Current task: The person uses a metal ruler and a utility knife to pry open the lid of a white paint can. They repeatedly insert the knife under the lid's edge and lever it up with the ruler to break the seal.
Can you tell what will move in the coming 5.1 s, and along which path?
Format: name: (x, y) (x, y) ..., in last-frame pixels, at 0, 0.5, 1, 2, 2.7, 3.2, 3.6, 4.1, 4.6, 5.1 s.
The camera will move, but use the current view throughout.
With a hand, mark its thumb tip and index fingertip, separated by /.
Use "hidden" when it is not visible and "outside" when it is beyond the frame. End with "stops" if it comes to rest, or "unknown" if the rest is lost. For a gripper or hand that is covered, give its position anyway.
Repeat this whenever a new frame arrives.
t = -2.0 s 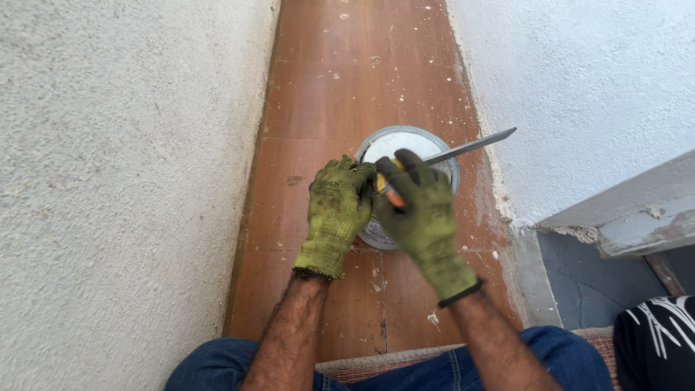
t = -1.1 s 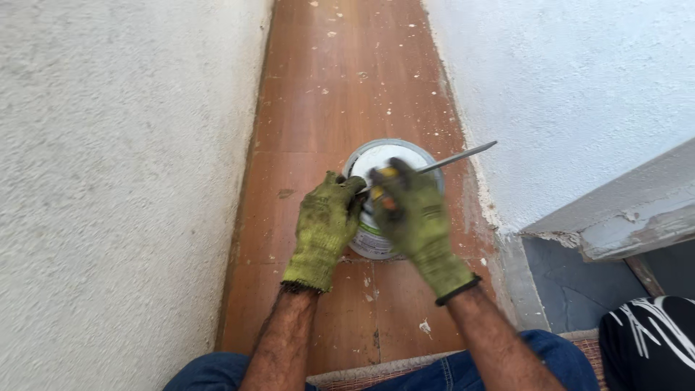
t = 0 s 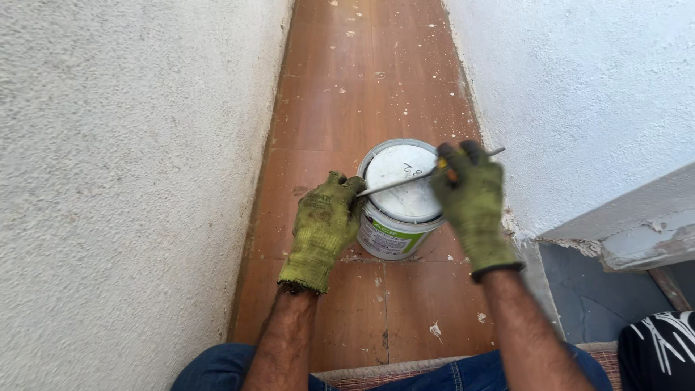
flat metal strip (ruler): (410, 179) (405, 179) (409, 179) (395, 182) (399, 182) (391, 184) (381, 183) (377, 191) stops
round sanding disc with yellow-orange label: (447, 169) (442, 167) (476, 161) (403, 178) (458, 171) (401, 177) (435, 170) (451, 175) (438, 178) (418, 180)
left hand: (361, 198)/(360, 188) (361, 199)/(357, 189) (363, 194)/(362, 180) (354, 196)/(355, 186) (345, 198)/(347, 189) (353, 198)/(343, 193) (367, 191)/(369, 182) (368, 197)/(369, 188) (376, 195)/(373, 191) (375, 194)/(372, 183)
right hand: (442, 174)/(441, 148) (438, 176)/(439, 151) (467, 158)/(467, 138) (401, 183)/(396, 160) (448, 170)/(448, 146) (395, 187)/(391, 163) (429, 177)/(429, 153) (437, 176)/(439, 153) (431, 179)/(434, 160) (415, 193)/(413, 167)

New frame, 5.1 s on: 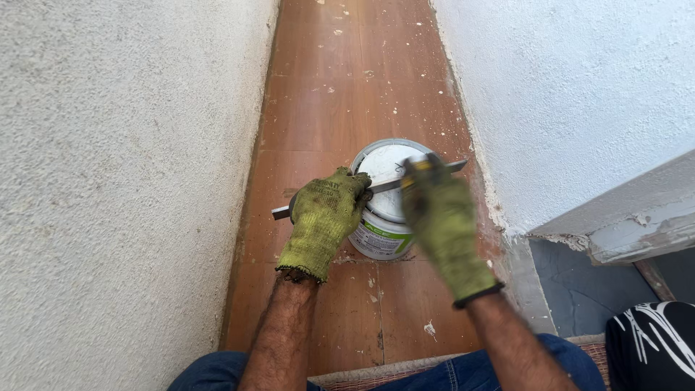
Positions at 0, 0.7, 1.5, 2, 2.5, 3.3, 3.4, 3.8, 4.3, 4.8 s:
flat metal strip (ruler): (371, 189) (369, 189) (335, 201) (334, 200) (336, 198) (336, 198) (336, 198) (334, 198) (333, 198) (331, 186)
round sanding disc with yellow-orange label: (412, 178) (447, 179) (433, 184) (421, 182) (430, 177) (456, 160) (451, 161) (462, 151) (433, 175) (440, 184)
left hand: (368, 193)/(365, 182) (363, 196)/(360, 187) (406, 186)/(408, 178) (408, 183)/(403, 178) (406, 183)/(408, 178) (407, 182)/(406, 173) (406, 181)/(404, 172) (406, 181)/(405, 172) (406, 181)/(403, 174) (406, 191)/(402, 183)
right hand: (408, 191)/(406, 165) (436, 185)/(436, 157) (429, 191)/(428, 160) (421, 194)/(420, 162) (424, 187)/(425, 158) (458, 161)/(455, 146) (455, 160)/(451, 142) (466, 148)/(469, 133) (421, 187)/(426, 156) (423, 191)/(427, 174)

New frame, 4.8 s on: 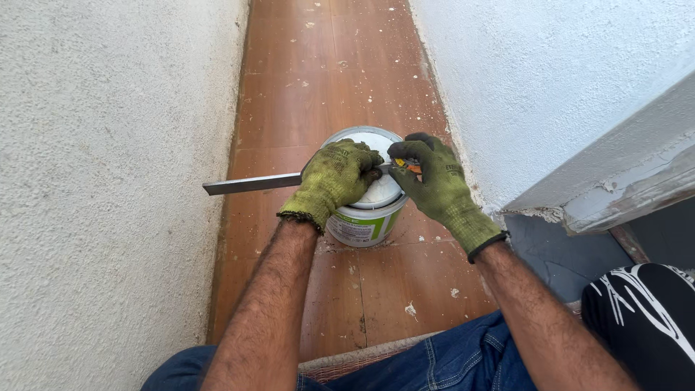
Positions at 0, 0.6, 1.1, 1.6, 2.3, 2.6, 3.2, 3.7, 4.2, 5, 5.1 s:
flat metal strip (ruler): (303, 178) (304, 179) (303, 181) (306, 179) (307, 193) (305, 197) (322, 189) (368, 179) (357, 180) stops
round sanding disc with yellow-orange label: (408, 166) (406, 178) (407, 175) (416, 164) (387, 195) (380, 185) (369, 184) (375, 182) (377, 180) (381, 191) (368, 199)
left hand: (377, 176)/(374, 169) (379, 178)/(378, 164) (379, 178)/(376, 165) (378, 177)/(378, 165) (365, 198)/(340, 179) (365, 193)/(354, 184) (243, 176)/(248, 189) (303, 168)/(302, 179) (275, 183)/(293, 178) (325, 198)/(319, 176) (327, 198)/(315, 174)
right hand: (392, 175)/(395, 157) (402, 176)/(397, 149) (401, 183)/(393, 152) (400, 183)/(395, 152) (386, 206)/(380, 171) (381, 190)/(372, 157) (356, 193)/(353, 169) (362, 186)/(359, 166) (363, 181)/(364, 167) (366, 194)/(369, 171) (366, 199)/(368, 175)

